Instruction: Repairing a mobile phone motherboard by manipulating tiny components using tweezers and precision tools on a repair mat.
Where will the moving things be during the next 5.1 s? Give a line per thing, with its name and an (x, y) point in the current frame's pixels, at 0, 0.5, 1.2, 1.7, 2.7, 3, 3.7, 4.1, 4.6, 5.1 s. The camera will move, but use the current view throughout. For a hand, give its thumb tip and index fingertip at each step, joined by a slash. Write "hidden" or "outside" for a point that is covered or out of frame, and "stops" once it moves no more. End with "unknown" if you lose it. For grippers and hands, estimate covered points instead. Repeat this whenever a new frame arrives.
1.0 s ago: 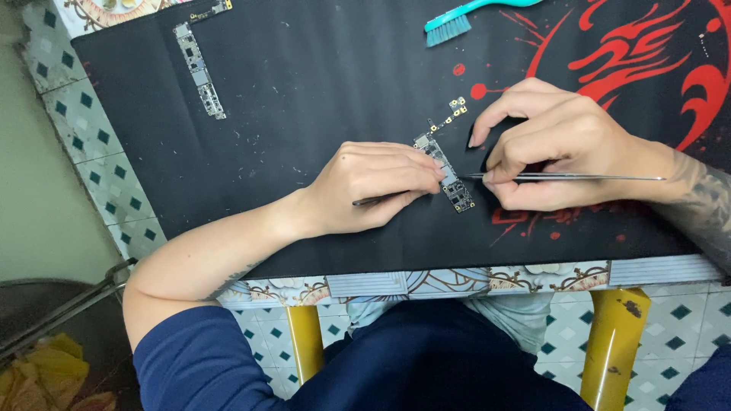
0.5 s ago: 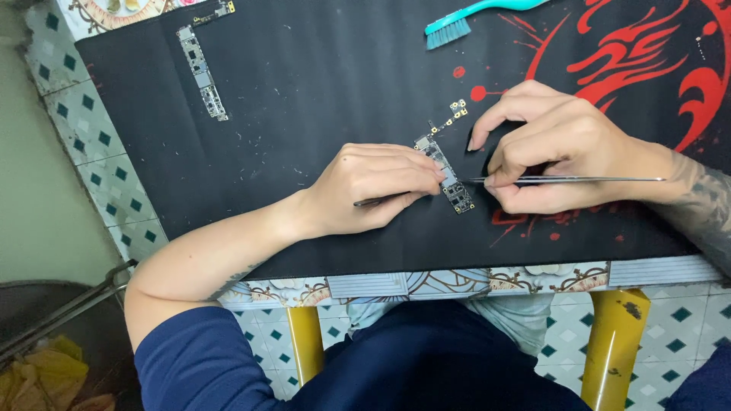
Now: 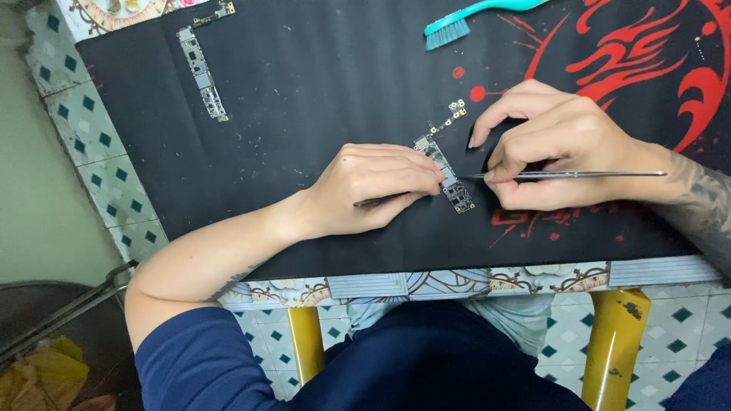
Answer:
phone motherboard: (445, 174) (445, 174) (444, 173) (449, 168) (458, 177) stops
metal tweezers with perforated handle: (562, 175) (558, 184) (517, 243) (546, 211) (566, 165) (569, 162) (570, 148) (568, 154) (571, 157) (576, 158)
thin dark precision tool: (377, 200) (377, 200) (376, 201) (374, 199) (375, 207) (377, 202) (372, 216) (376, 206) stops
right hand: (486, 191)/(508, 189) (487, 198)/(505, 196) (479, 237)/(453, 240) (485, 212)/(479, 218) (502, 190)/(511, 188) (505, 189)/(513, 189) (501, 156)/(506, 165) (497, 165)/(512, 173) (500, 169)/(516, 179) (503, 172)/(523, 179)

